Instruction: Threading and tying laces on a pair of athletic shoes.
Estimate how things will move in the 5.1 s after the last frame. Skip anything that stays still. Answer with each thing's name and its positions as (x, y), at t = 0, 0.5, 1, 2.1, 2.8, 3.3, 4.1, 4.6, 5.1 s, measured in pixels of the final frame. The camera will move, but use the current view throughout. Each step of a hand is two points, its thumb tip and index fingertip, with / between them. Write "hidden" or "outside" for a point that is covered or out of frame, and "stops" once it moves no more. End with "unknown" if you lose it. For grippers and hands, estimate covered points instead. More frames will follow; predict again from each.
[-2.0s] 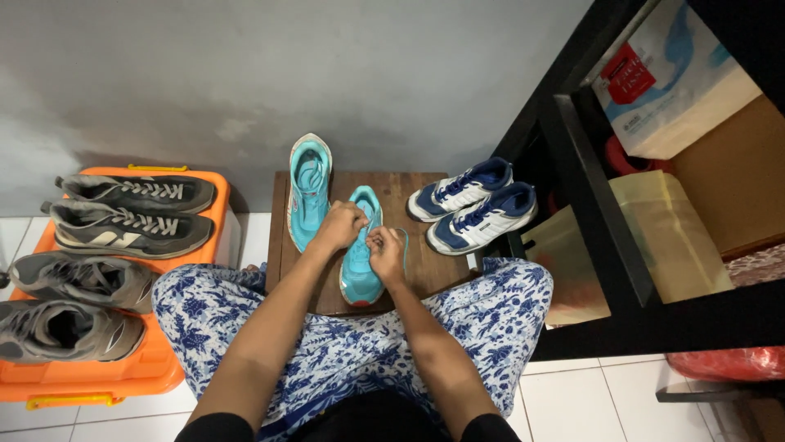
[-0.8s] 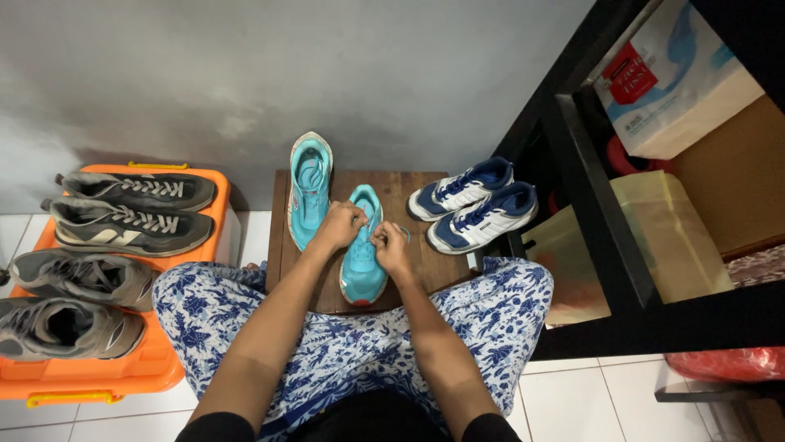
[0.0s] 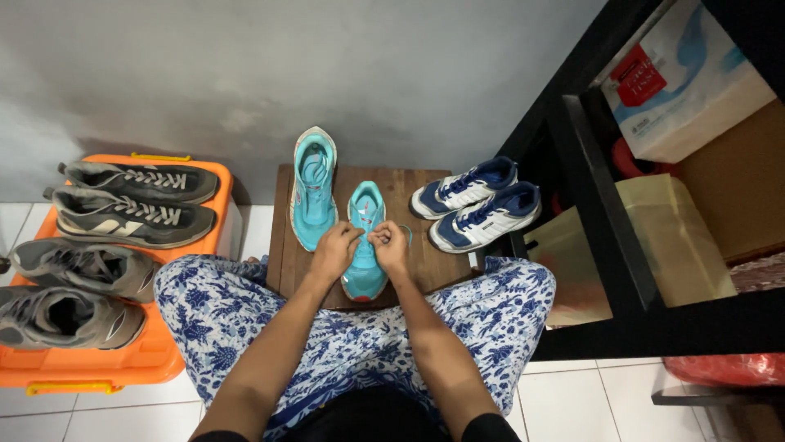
left hand: (358, 239)/(364, 232) (361, 235)/(361, 232) (357, 233)/(358, 231) (346, 230)/(347, 224) (358, 244)/(363, 235) (355, 245)/(361, 238) (352, 229)/(348, 222) (357, 230)/(352, 225) (358, 231)/(354, 226)
right hand: (369, 236)/(373, 228) (368, 236)/(373, 228) (369, 238)/(373, 225) (361, 238)/(360, 238) (363, 239)/(357, 237) (361, 239)/(355, 235) (369, 236)/(359, 228) stops

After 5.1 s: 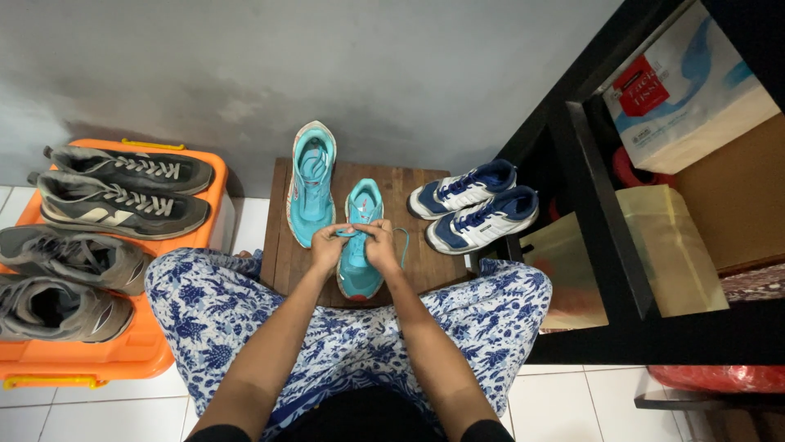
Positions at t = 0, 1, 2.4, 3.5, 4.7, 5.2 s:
turquoise shoelace: (353, 231) (355, 231) (370, 228) (371, 228) stops
right hand: (371, 238)/(354, 225) (360, 230)/(358, 225) (394, 214)/(393, 218) (401, 215)/(398, 217) (392, 224)/(396, 218) (398, 229)/(389, 226)

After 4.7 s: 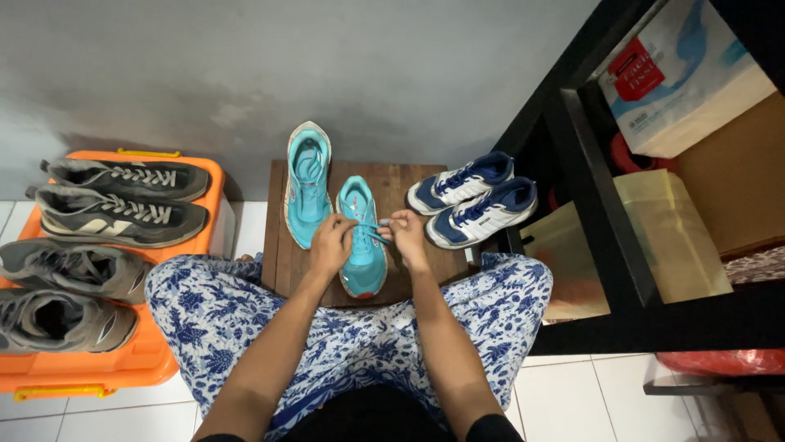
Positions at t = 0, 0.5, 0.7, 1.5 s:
right hand: (389, 220)/(393, 213) (396, 224)/(386, 221) (393, 225)/(378, 225) (370, 223)/(369, 222)

